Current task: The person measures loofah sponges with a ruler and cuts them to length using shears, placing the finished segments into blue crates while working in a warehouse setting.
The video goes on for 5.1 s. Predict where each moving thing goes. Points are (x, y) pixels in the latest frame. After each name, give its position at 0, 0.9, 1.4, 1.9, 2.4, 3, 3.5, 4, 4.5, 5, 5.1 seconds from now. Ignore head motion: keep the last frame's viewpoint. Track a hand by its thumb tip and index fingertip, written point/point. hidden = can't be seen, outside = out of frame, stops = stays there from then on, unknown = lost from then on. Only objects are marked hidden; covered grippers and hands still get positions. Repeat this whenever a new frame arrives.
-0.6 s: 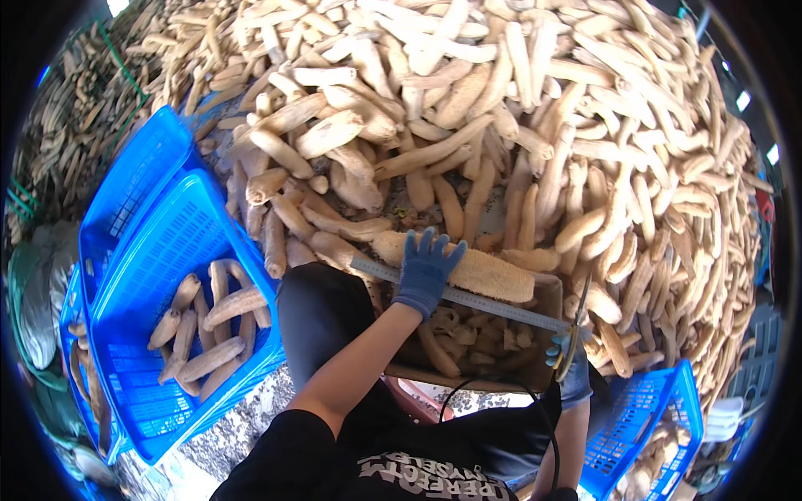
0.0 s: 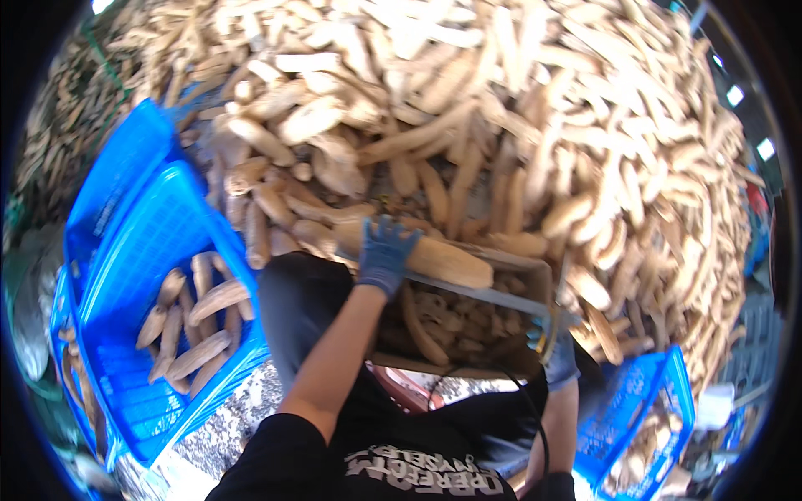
thick tan loofah: (414, 254) (414, 236) (135, 311) (183, 307) stops
long rough pale loofah: (585, 287) (585, 287) (585, 287) (585, 287) (584, 284) (590, 241) (493, 172) (415, 174) (29, 328) hidden hidden
yellow-handled shears: (554, 316) (534, 274) (500, 279) (651, 337) (603, 314) (612, 299) (605, 305) (590, 318) (607, 312) (620, 307) (619, 305)
left hand: (401, 254)/(419, 231) (306, 220)/(317, 202) (115, 352)/(118, 347) (149, 274)/(148, 263) (380, 186)/(382, 176) (525, 283)/(520, 238) (428, 236)/(471, 242) (352, 217)/(384, 208) (56, 268)/(60, 259) (348, 169)/(362, 168) (413, 175)/(422, 175)
right hand: (549, 321)/(541, 316) (518, 275)/(525, 250) (488, 289)/(500, 249) (629, 334)/(639, 334) (599, 331)/(611, 325) (613, 321)/(624, 309) (590, 315)/(616, 309) (595, 293)/(591, 288) (570, 263)/(572, 254) (610, 311)/(630, 308) (603, 305)/(623, 302)

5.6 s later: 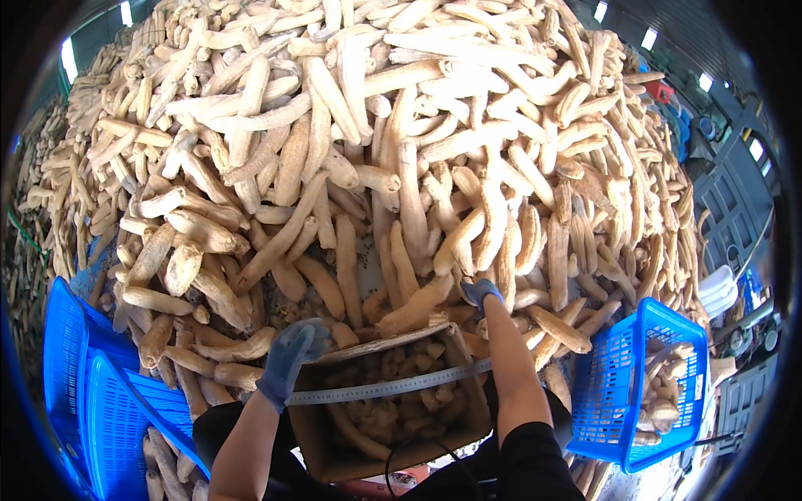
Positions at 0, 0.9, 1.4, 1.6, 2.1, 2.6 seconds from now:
straight cream loofah: (459, 240) (317, 282) (381, 341) (364, 351) (339, 349) (352, 361)
yellow-handled shears: (467, 281) (432, 380) (478, 345) (465, 351) (473, 352) (438, 352)
left hand: (309, 330)/(319, 325) (308, 359)/(312, 324) (336, 392)/(330, 351) (339, 385)/(342, 358) (311, 369)/(318, 354) (325, 392)/(331, 360)
right hand: (459, 284)/(472, 289) (417, 407)/(434, 384) (449, 371)/(462, 345) (442, 365)/(447, 353) (469, 352)/(461, 347) (423, 372)/(429, 360)

